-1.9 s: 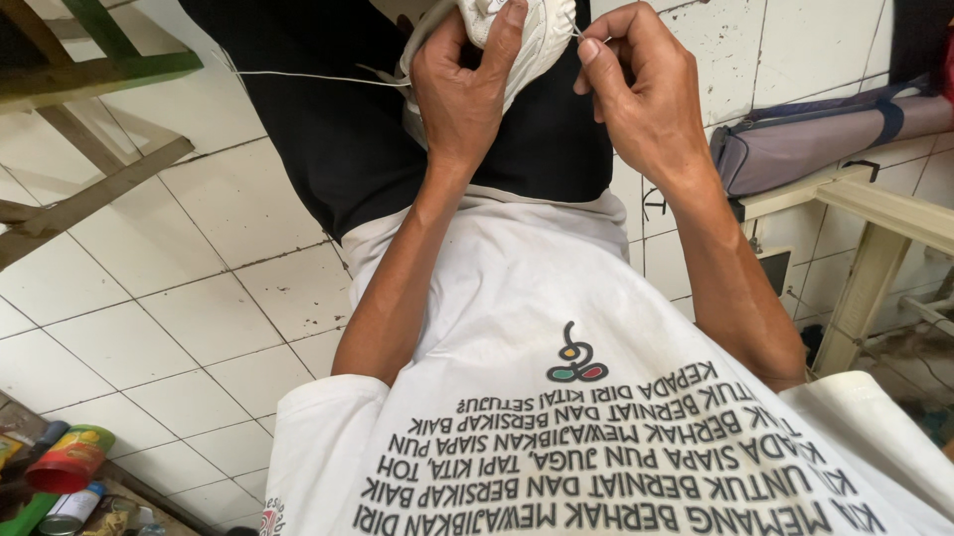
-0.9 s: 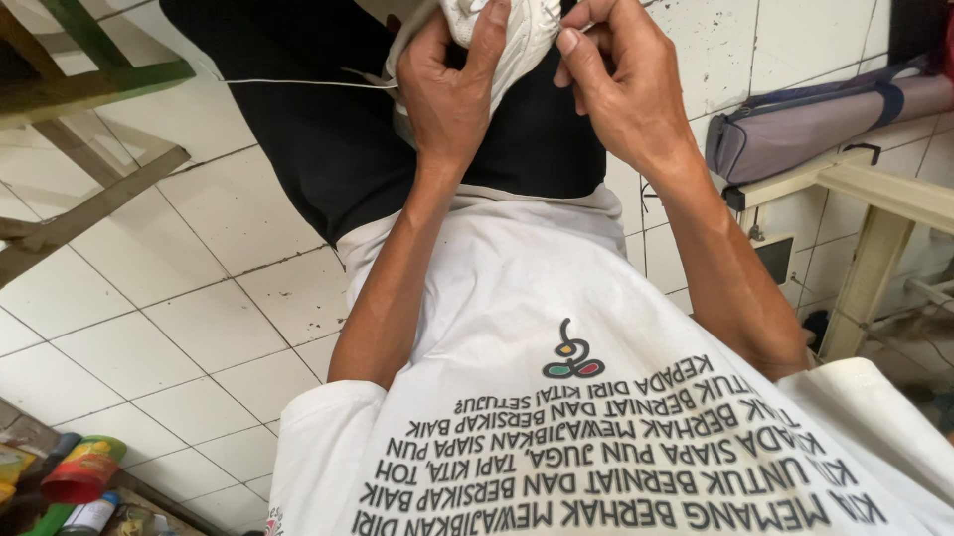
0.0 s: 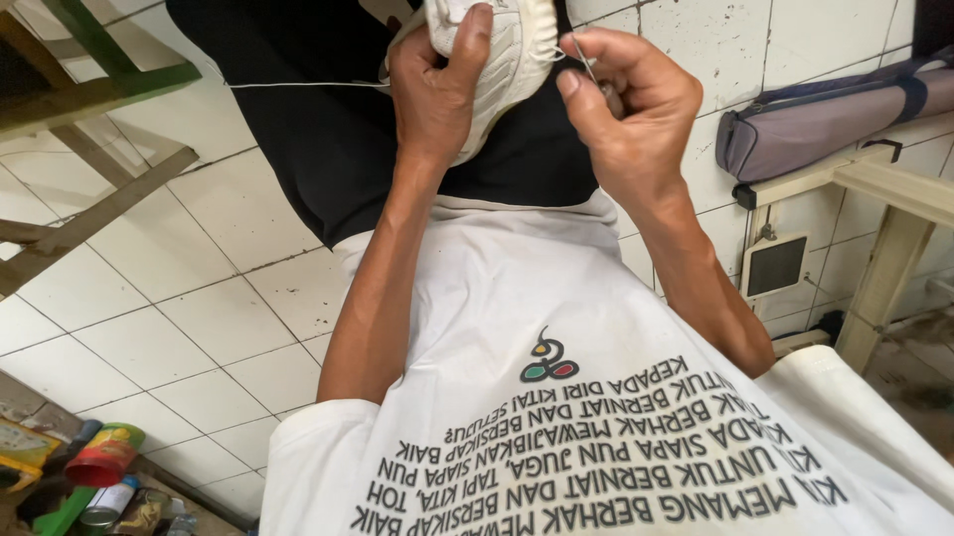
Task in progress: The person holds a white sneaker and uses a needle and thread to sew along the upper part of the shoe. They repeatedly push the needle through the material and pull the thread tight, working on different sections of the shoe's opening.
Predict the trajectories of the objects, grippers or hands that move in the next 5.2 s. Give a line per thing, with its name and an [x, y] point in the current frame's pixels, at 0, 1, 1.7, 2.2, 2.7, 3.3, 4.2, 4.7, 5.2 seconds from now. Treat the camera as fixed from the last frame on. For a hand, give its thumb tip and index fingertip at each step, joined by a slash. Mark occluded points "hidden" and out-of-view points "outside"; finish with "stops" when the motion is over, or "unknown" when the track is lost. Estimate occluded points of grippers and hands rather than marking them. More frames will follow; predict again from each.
white sneaker: [501, 63] [510, 48] [513, 35] [478, 21] [494, 100] [517, 215] [551, 214] [528, 88] [519, 89]
stitching awl with dark handle: [605, 92] [612, 87] [683, 85] [668, 64] [783, 34] [616, 143] [695, 170] [680, 87] [711, 104]
white thread: [355, 83] [359, 85] [356, 68] [313, 63] [304, 97] [421, 204] [390, 156] [480, 127] [573, 98]
left hand: [484, 15]/[447, 74] [499, 14]/[468, 72] outside/[461, 60] [470, 9]/[443, 62] [464, 50]/[449, 132] [478, 221]/[438, 215] [382, 158]/[366, 147] [552, 111]/[504, 124] [527, 96]/[495, 119]
right hand: [570, 66]/[576, 41] [583, 81]/[587, 68] [678, 55]/[688, 47] [677, 12]/[656, 14] [638, 31]/[682, 16] [543, 157]/[569, 143] [615, 179]/[636, 169] [603, 51]/[625, 64] [693, 107]/[690, 75]

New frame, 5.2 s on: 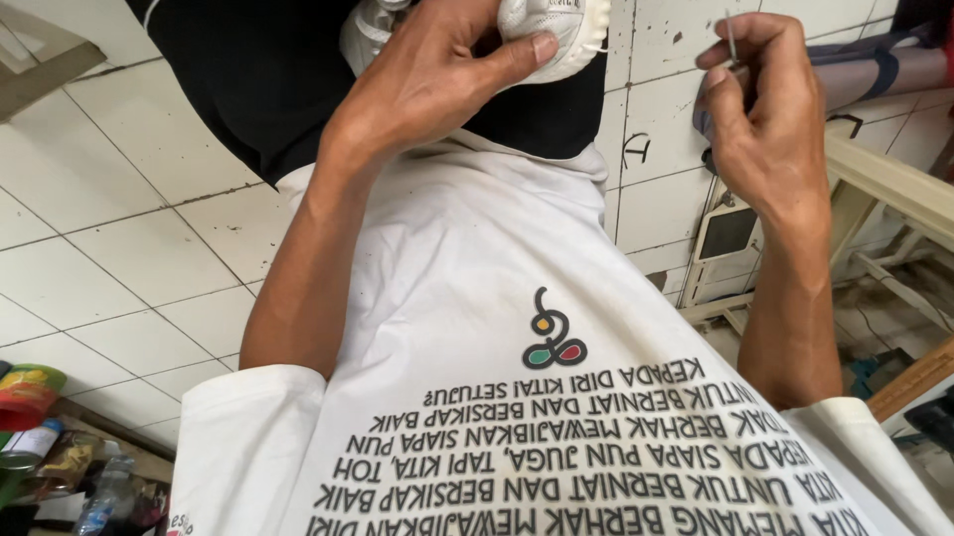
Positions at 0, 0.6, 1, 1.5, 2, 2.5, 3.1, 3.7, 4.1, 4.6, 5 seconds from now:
white sneaker: [537, 33] [531, 60] [528, 65] [534, 66] [531, 59] [496, 61] [444, 62] [480, 58] [478, 54] [499, 40] [503, 30]
stitching awl with dark handle: [736, 71] [651, 81] [651, 80] [666, 83] [655, 80] [624, 78] [575, 63] [600, 82] [622, 58] [630, 47] [629, 43]
white thread: [599, 51] [600, 55] [593, 57] [594, 57] [584, 54] [553, 60] [81, 139] [250, 47] [420, 81] [264, 87] [301, 51]
left hand: [547, 43]/[504, 68] [551, 52]/[538, 68] [547, 53]/[527, 72] [551, 52]/[508, 76] [541, 61]/[520, 66] [511, 69]/[434, 94] [471, 82]/[445, 97] [521, 105]/[469, 98] [402, 68]/[367, 91] [424, 19]/[439, 31] [504, 52]/[503, 51]
right hand: [717, 73]/[719, 35] [626, 77]/[612, 40] [628, 74]/[604, 43] [631, 76]/[609, 45] [617, 73]/[607, 50] [603, 56]/[586, 62] [543, 43]/[541, 52] [573, 70]/[571, 67] [594, 51]/[595, 45] [590, 49]/[589, 31] [593, 49]/[589, 36]

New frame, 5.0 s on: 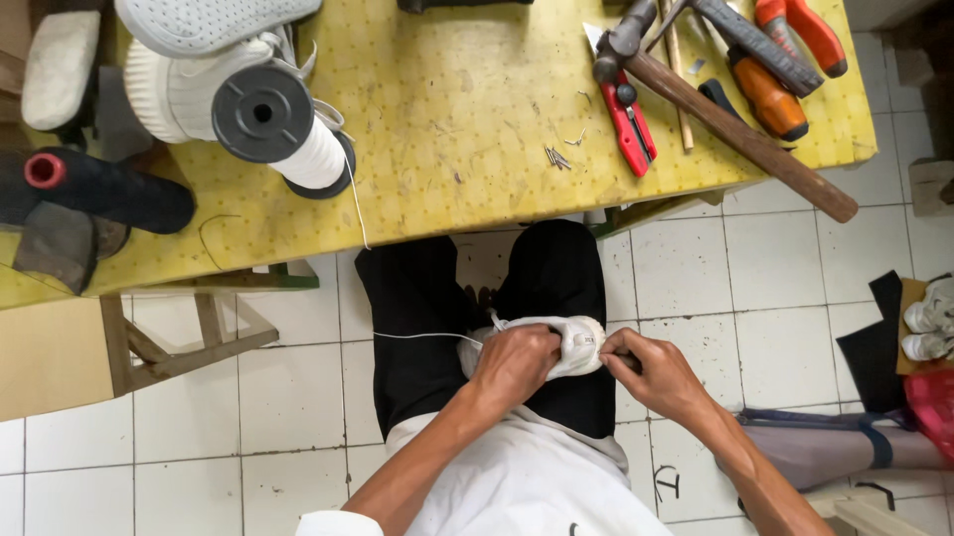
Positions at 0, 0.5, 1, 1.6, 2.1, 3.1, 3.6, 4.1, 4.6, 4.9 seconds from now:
white sneaker: [555, 342] [560, 349] [557, 351] [570, 343] [581, 335] [580, 341] [578, 334] [575, 351] stops
stitching awl with dark handle: [628, 360] [634, 370] [633, 377] [618, 360] [650, 367] [632, 374] [624, 376] [630, 377] [644, 372] [662, 414]
white thread: [444, 335] [439, 339] [440, 341] [464, 336] [470, 340] [466, 334] [473, 330] [476, 344] stops
left hand: [554, 353]/[554, 353] [571, 360]/[569, 363] [572, 366]/[569, 368] [570, 354]/[561, 361] [590, 354]/[592, 363] [556, 319]/[556, 337] [592, 338]/[559, 363] [578, 325]/[545, 352] [557, 338]/[530, 363] [562, 336]/[533, 361]
right hand: [606, 360]/[604, 353] [612, 367]/[621, 370] [612, 373]/[619, 375] [614, 360]/[635, 361] [630, 361]/[670, 382] [611, 364]/[636, 386] [610, 368]/[623, 389] [635, 377]/[624, 399] [650, 374]/[637, 392] [651, 400]/[638, 407]

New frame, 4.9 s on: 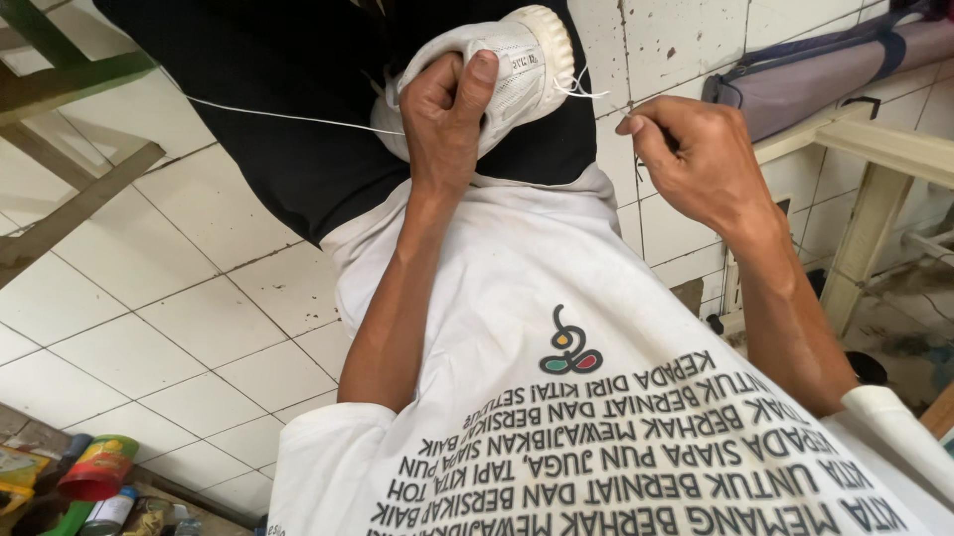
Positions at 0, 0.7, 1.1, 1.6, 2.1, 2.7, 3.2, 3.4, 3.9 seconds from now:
white sneaker: [504, 77] [505, 73] [506, 74] [505, 74] [506, 73] [507, 77] [505, 84] [490, 85] [467, 96]
stitching awl with dark handle: [659, 134] [639, 122] [620, 130] [616, 121] [619, 116] [597, 113] [720, 83] [723, 90] [596, 100]
white thread: [346, 124] [350, 119] [348, 120] [349, 120] [347, 118] [345, 119] [337, 123] [331, 121] [315, 105]
left hand: [489, 56]/[455, 114] [489, 48]/[459, 107] [491, 48]/[461, 107] [492, 47]/[461, 107] [489, 46]/[460, 106] [484, 36]/[460, 101] [486, 34]/[456, 101] [460, 37]/[445, 106] [417, 55]/[400, 123]
right hand: [644, 118]/[623, 131] [613, 105]/[611, 122] [593, 113]/[597, 129] [588, 111]/[591, 125] [595, 105]/[597, 119] [586, 96]/[578, 118] [747, 39]/[727, 50] [738, 69]/[727, 74] [576, 81]/[554, 96]

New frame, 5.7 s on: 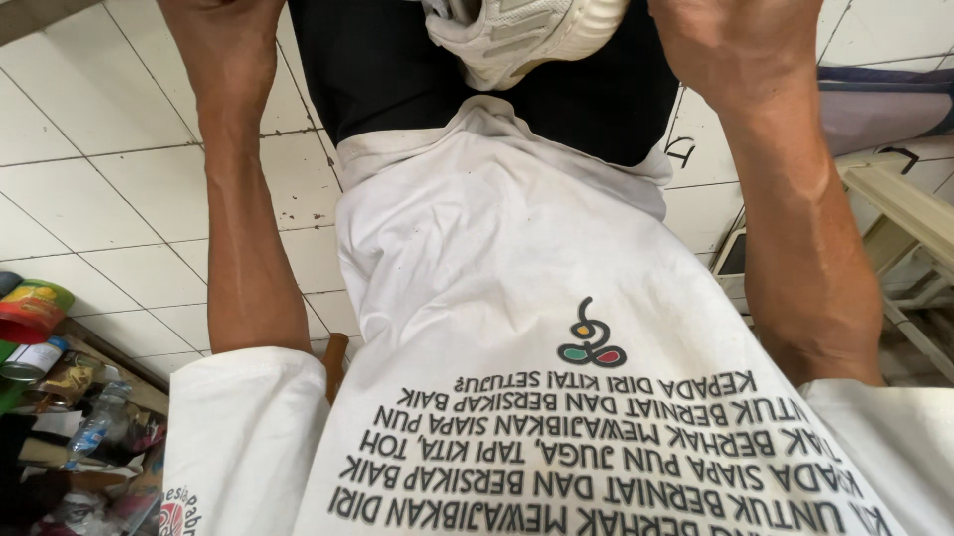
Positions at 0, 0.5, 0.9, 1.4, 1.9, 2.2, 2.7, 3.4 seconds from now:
white sneaker: hidden hidden hidden [643, 1] [639, 9] [627, 5] [620, 48] [540, 60]
stitching awl with dark handle: hidden hidden [866, 29] [813, 38] [814, 27] [811, 15] [772, 94] [697, 49]
white thread: hidden [367, 2] outside outside outside outside [383, 19] [312, 79]

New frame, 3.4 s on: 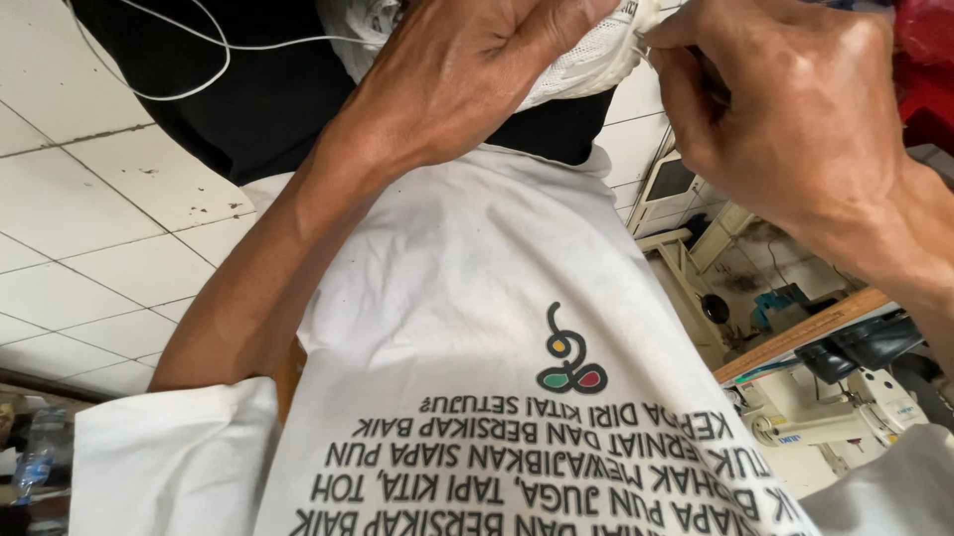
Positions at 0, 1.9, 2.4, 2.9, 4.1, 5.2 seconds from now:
white sneaker: [566, 60] [532, 56] [574, 72] [610, 86] hidden outside
stitching awl with dark handle: [707, 77] [695, 67] [724, 73] [681, 96] [700, 93] [703, 42]
white thread: [306, 40] [458, 47] [442, 31] [429, 18] [373, 9] outside
left hand: outside/[492, 34] [486, 1]/[495, 37] unknown
right hand: [684, 42]/[666, 46] [652, 33]/[727, 80] [679, 59]/[763, 98] [673, 100]/[703, 98] [655, 59]/[703, 97] [674, 25]/outside

